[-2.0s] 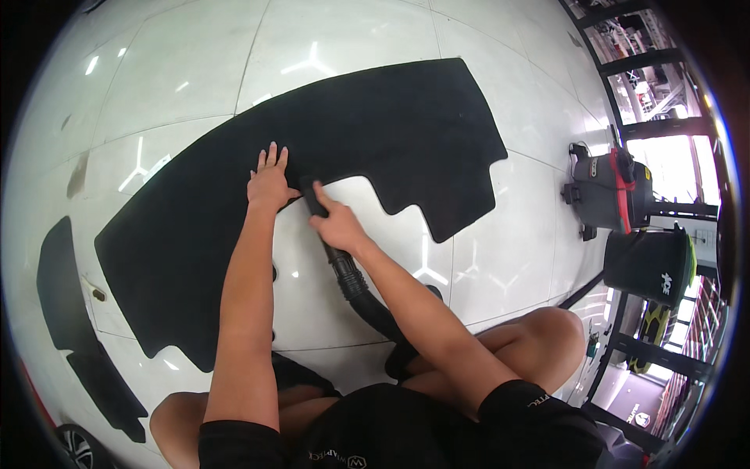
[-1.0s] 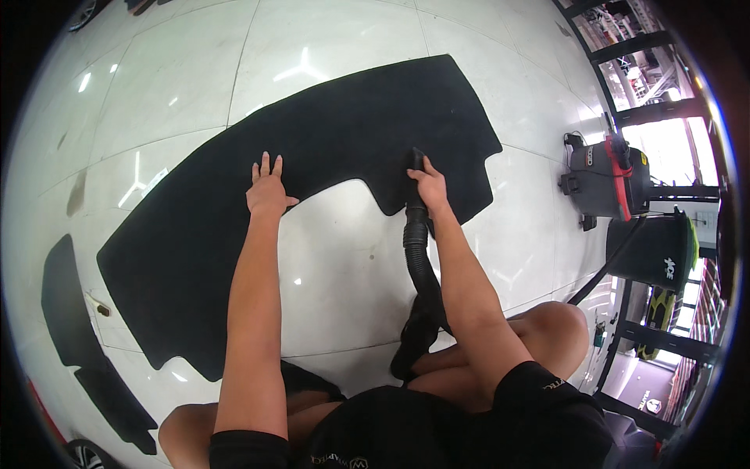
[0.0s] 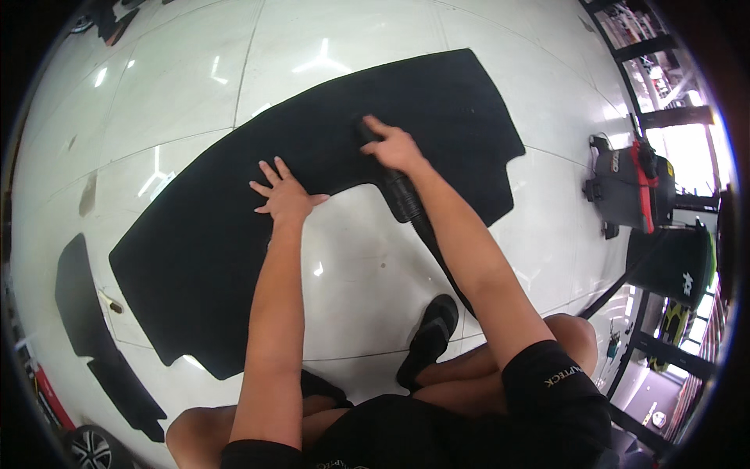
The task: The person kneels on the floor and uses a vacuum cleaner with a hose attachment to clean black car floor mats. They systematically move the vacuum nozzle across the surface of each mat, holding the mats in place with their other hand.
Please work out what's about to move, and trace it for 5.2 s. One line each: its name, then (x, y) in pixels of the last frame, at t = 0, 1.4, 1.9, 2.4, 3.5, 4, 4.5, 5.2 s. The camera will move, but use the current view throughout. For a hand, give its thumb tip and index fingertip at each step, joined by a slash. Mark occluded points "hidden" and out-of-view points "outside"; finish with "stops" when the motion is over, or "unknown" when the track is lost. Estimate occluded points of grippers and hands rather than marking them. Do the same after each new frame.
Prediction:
black vacuum hose with nozzle: (390, 174) (395, 154) (425, 159) (389, 172) (454, 266) (420, 234) (414, 223) (407, 230)
left hand: (326, 202)/(273, 159) (326, 203)/(272, 161) (327, 203)/(274, 162) (324, 203)/(272, 161) (365, 211)/(334, 168) (391, 226)/(354, 174) (380, 221)/(348, 167) (375, 221)/(349, 166)
right hand: (364, 151)/(365, 120) (372, 130)/(370, 98) (396, 136)/(399, 101) (366, 155)/(364, 122) (439, 265)/(428, 221) (407, 233)/(391, 195) (397, 218)/(378, 183) (386, 219)/(370, 179)

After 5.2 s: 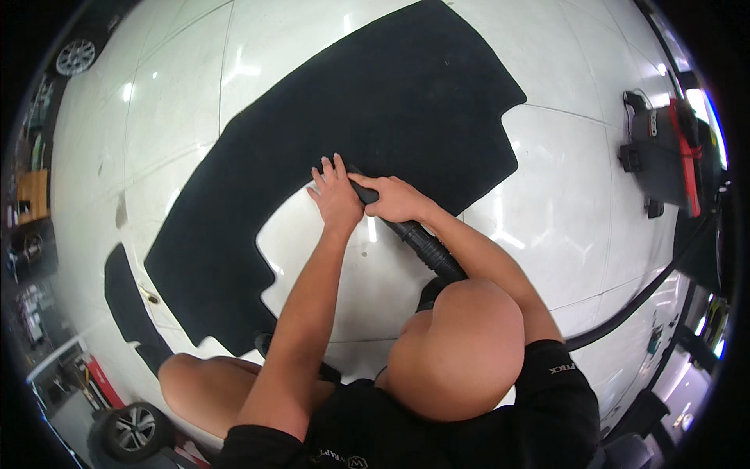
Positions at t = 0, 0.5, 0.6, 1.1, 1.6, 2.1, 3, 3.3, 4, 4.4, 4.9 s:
black vacuum hose with nozzle: (393, 215) (424, 193) (417, 204) (404, 226) (437, 209) (432, 227) (421, 180) (379, 206) (398, 194) (413, 186) (385, 212)
right hand: (367, 205)/(349, 165) (411, 172)/(420, 135) (400, 186)/(400, 143) (390, 224)/(375, 189) (420, 190)/(412, 151) (418, 206)/(421, 166) (411, 153)/(422, 130) (368, 181)/(369, 145) (385, 167)/(402, 131) (395, 166)/(396, 138) (364, 193)/(360, 158)

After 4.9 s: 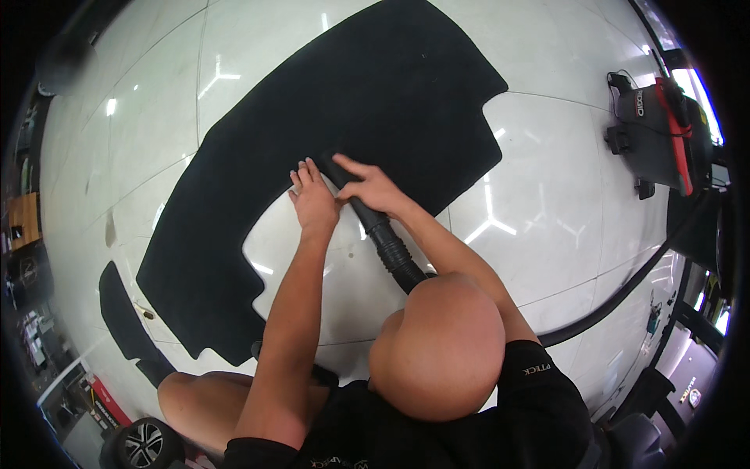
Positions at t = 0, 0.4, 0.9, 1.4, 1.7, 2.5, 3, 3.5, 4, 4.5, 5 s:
black vacuum hose with nozzle: (366, 211) (370, 222) (377, 197) (368, 198) (436, 178) (403, 206) (445, 176) (441, 184) (434, 205) (467, 192) (419, 219)
right hand: (343, 194)/(337, 158) (345, 210)/(335, 176) (355, 179)/(356, 145) (346, 173)/(343, 139) (429, 147)/(435, 118) (389, 175)/(392, 142) (433, 149)/(438, 117) (429, 153)/(436, 125) (423, 174)/(421, 144) (450, 173)/(447, 145) (408, 199)/(418, 162)

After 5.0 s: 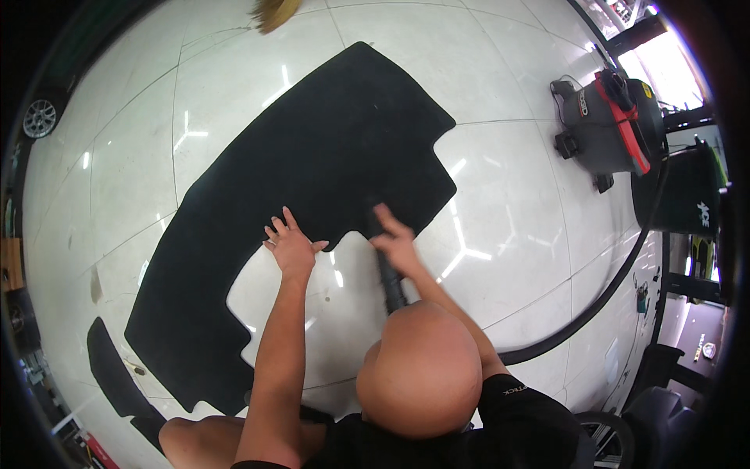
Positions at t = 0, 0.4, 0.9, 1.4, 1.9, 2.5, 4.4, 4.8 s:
black vacuum hose with nozzle: (386, 258) (391, 257) (400, 262) (467, 244) (450, 231) (380, 280) (407, 222) (411, 204)
left hand: (324, 247)/(282, 209) (324, 245)/(282, 208) (322, 248)/(281, 210) (322, 248)/(282, 213) (324, 247)/(285, 209) (320, 248)/(280, 211) (244, 319)/(219, 326) (243, 328)/(222, 344)
right hand: (373, 241)/(378, 205) (376, 236)/(383, 202) (389, 249)/(396, 212) (460, 224)/(462, 199) (443, 212)/(448, 187) (366, 268)/(367, 235) (400, 211)/(396, 172) (399, 197)/(396, 159)

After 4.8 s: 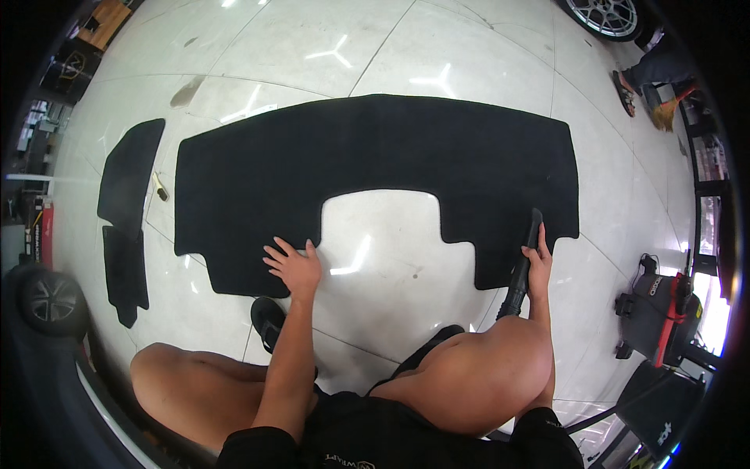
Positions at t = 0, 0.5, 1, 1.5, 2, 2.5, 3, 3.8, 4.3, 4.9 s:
black vacuum hose with nozzle: (525, 260) (529, 285) (526, 288) (528, 291) (530, 295) (531, 294) (486, 250) (458, 185) (422, 216) (439, 184)
large black car floor mat: (380, 144) (333, 107) (334, 106) (409, 91) (363, 82) (351, 63) (351, 83) stops
left hand: (307, 241)/(272, 238) (290, 145)/(263, 132) (387, 196)/(363, 173) (422, 209)/(418, 174) (385, 204)/(375, 173) (347, 165)/(338, 136) (365, 197)/(347, 166) (361, 229)/(337, 165) (362, 228)/(337, 164) (370, 222)/(346, 161)
right hand: (525, 249)/(538, 222) (534, 279)/(555, 249) (527, 283)/(547, 250) (532, 284)/(552, 253) (533, 287)/(555, 259) (531, 290)/(552, 261) (478, 247)/(497, 201) (436, 172)/(445, 145) (415, 190)/(418, 154) (410, 176)/(415, 145)

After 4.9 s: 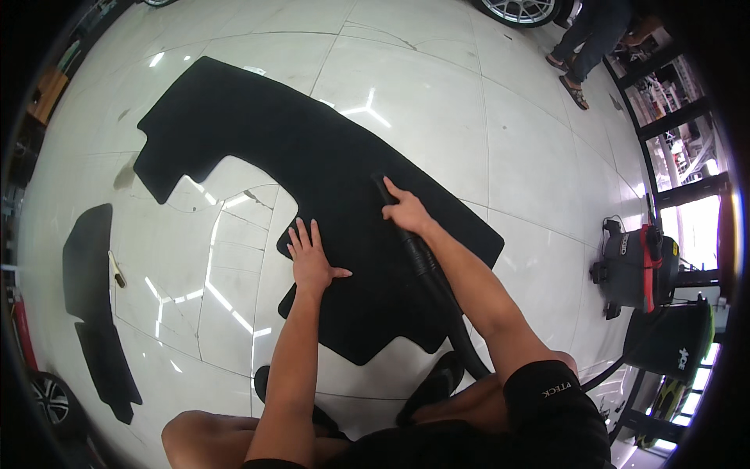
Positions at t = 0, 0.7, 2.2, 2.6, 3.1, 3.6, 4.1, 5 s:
black vacuum hose with nozzle: (401, 224) (430, 232) (388, 254) (416, 240) (399, 236) (391, 256) (371, 266) (393, 253)
right hand: (371, 224)/(369, 190) (399, 226)/(403, 196) (378, 237)/(387, 200) (406, 222)/(412, 195) (397, 220)/(420, 193) (380, 236)/(401, 202) (365, 262)/(357, 225) (384, 247)/(386, 208)

